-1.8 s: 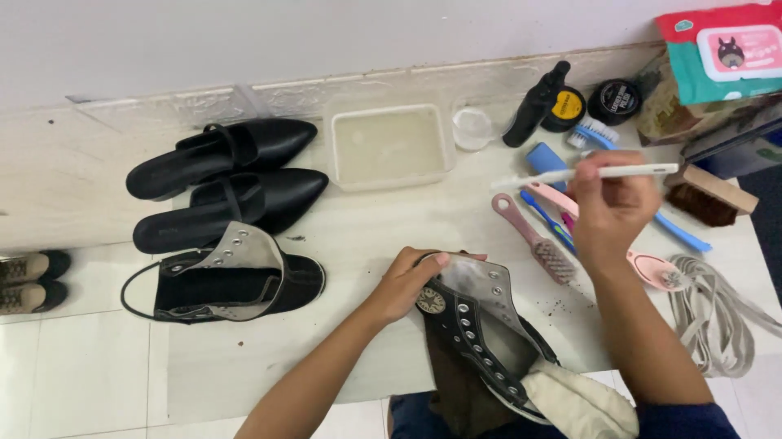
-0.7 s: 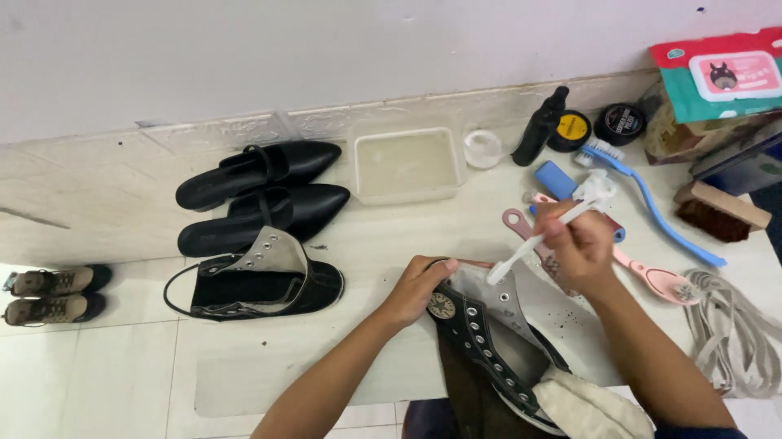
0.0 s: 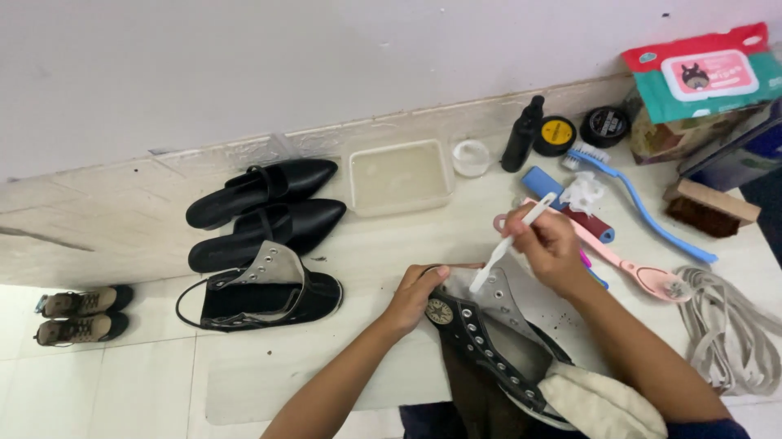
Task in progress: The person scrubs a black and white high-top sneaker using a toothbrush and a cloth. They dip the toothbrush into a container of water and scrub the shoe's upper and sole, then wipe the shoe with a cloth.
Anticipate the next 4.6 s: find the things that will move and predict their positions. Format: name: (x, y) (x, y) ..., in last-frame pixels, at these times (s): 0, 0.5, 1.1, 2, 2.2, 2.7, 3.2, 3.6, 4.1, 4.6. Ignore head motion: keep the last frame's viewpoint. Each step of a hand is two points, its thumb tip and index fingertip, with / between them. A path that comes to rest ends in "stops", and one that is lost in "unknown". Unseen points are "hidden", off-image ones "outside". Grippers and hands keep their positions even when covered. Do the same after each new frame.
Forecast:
white toothbrush: (512, 239) (483, 187) (538, 189) (518, 253) (517, 253) (518, 254) (536, 239) (520, 262) stops
black and white high-top sneaker: (513, 350) (507, 351) (500, 345) (501, 337) (502, 336) (507, 335) (511, 328) stops
left hand: (453, 263)/(472, 288) (450, 275)/(482, 278) (450, 269)/(479, 269) (447, 267)/(478, 268) (448, 267)/(479, 268) (454, 267)/(485, 275) stops
right hand: (503, 226)/(497, 237) (484, 185)/(480, 180) (549, 169)/(526, 182) (530, 222)/(517, 239) (528, 223)/(513, 239) (532, 228)/(519, 244) (537, 231)/(523, 245) (532, 241)/(521, 252) stops

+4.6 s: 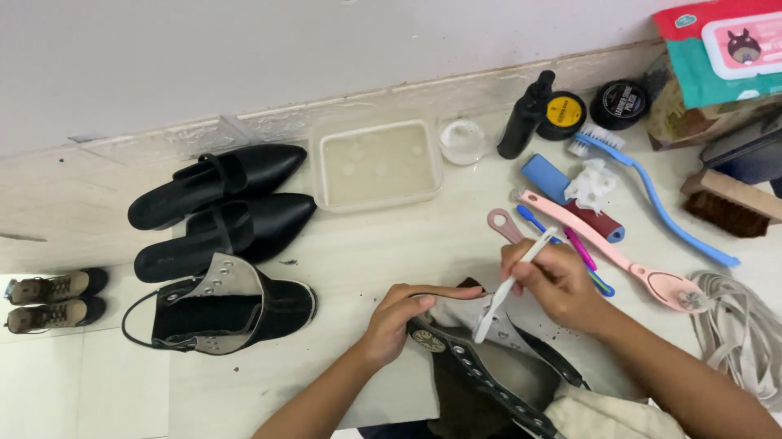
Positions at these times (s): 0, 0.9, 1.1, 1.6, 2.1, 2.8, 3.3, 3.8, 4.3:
white toothbrush: (513, 279) (521, 279) (528, 268) (520, 277) (507, 288) (437, 194) (496, 343) (503, 327) (512, 332)
black and white high-top sneaker: (508, 367) (511, 370) (509, 368) (511, 368) (512, 364) (497, 383) (504, 381) (502, 376) (501, 383)
left hand: (436, 298)/(474, 293) (436, 299)/(476, 292) (436, 302)/(476, 295) (434, 300)/(475, 296) (434, 294)/(474, 281) (391, 315)/(472, 291) (401, 313)/(468, 296) (435, 313)/(479, 286) (427, 308)/(484, 294)
right hand: (527, 258)/(511, 269) (540, 251)/(524, 263) (543, 245)/(528, 259) (535, 256)/(518, 265) (515, 270)/(501, 281) (415, 186)/(413, 181) (487, 341)/(478, 336) (476, 315)/(474, 314) (487, 328)/(480, 318)

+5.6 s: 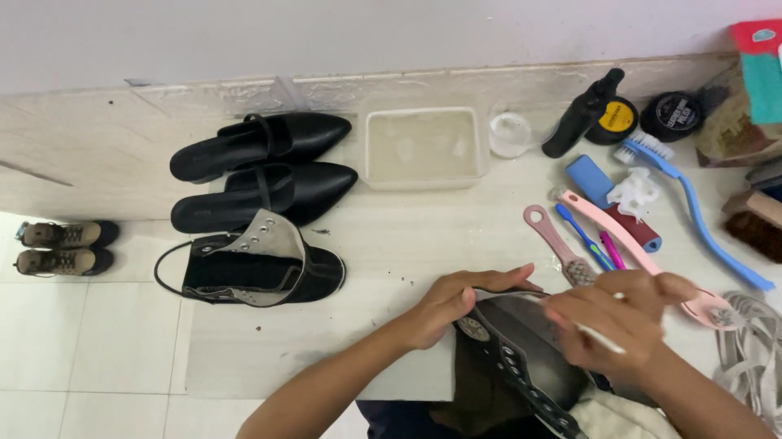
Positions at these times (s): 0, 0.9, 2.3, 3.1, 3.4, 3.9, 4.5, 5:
white toothbrush: (574, 324) (604, 218) (612, 383) (535, 355) (528, 353) (534, 347) (613, 375) (611, 375)
black and white high-top sneaker: (542, 366) (553, 367) (544, 377) (544, 379) (540, 379) (543, 380) (547, 395) (553, 397)
left hand: (474, 289)/(531, 273) (475, 291)/(530, 261) (488, 302)/(536, 312) (486, 302)/(537, 306) (485, 305)/(538, 305) (487, 305)/(542, 300) (488, 315)/(545, 310) (489, 319)/(544, 308)
right hand: (555, 306)/(550, 306) (610, 209)/(598, 218) (576, 355)/(575, 339) (527, 345)/(519, 338) (523, 343)/(516, 333) (528, 338)/(522, 324) (588, 352)/(583, 345) (576, 355)/(571, 348)

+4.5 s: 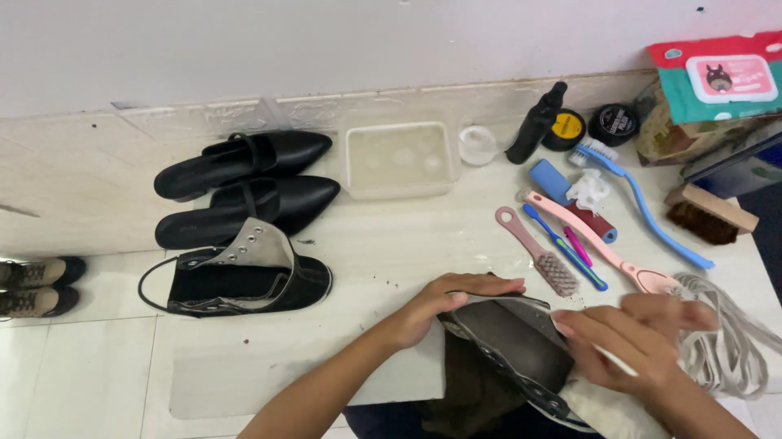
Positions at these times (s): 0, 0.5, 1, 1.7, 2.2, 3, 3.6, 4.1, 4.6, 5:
white toothbrush: (582, 338) (580, 339) (495, 166) (501, 297) (490, 299) (500, 294) (515, 288) (522, 278) (487, 153) (519, 153)
left hand: (469, 290)/(519, 285) (469, 294)/(517, 283) (468, 298)/(520, 276) (425, 277)/(509, 293) (442, 272)/(497, 295) (444, 274)/(498, 289) (466, 289)/(493, 275) (467, 284)/(494, 278) (453, 283)/(507, 283) (459, 288)/(511, 277)
right hand: (559, 320)/(555, 315) (549, 325)/(545, 319) (485, 158)/(482, 163) (489, 296)/(485, 301) (482, 283)/(474, 295) (490, 280)/(480, 289) (493, 288)/(487, 279) (498, 277)/(500, 275) (483, 148)/(483, 152) (514, 145)/(504, 150)

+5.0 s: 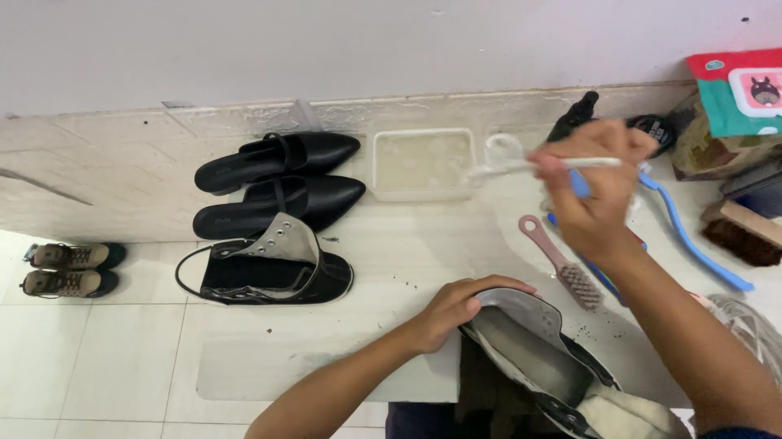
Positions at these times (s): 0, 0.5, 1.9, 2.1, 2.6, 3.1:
white toothbrush: (544, 165) (566, 296) (614, 260) (636, 249) (630, 249) (643, 211)
black and white high-top sneaker: (547, 366) (553, 365) (563, 359) (562, 355) stops
left hand: (478, 293)/(530, 287) (490, 294)/(530, 288) (498, 287)/(544, 289) (496, 288)/(542, 289) (495, 285)/(543, 287) (515, 316)/(545, 277)
right hand: (540, 157)/(529, 161) (565, 287)/(553, 290) (616, 251)/(595, 258) (624, 247)/(605, 255) (627, 243)/(603, 253) (639, 202)/(616, 208)

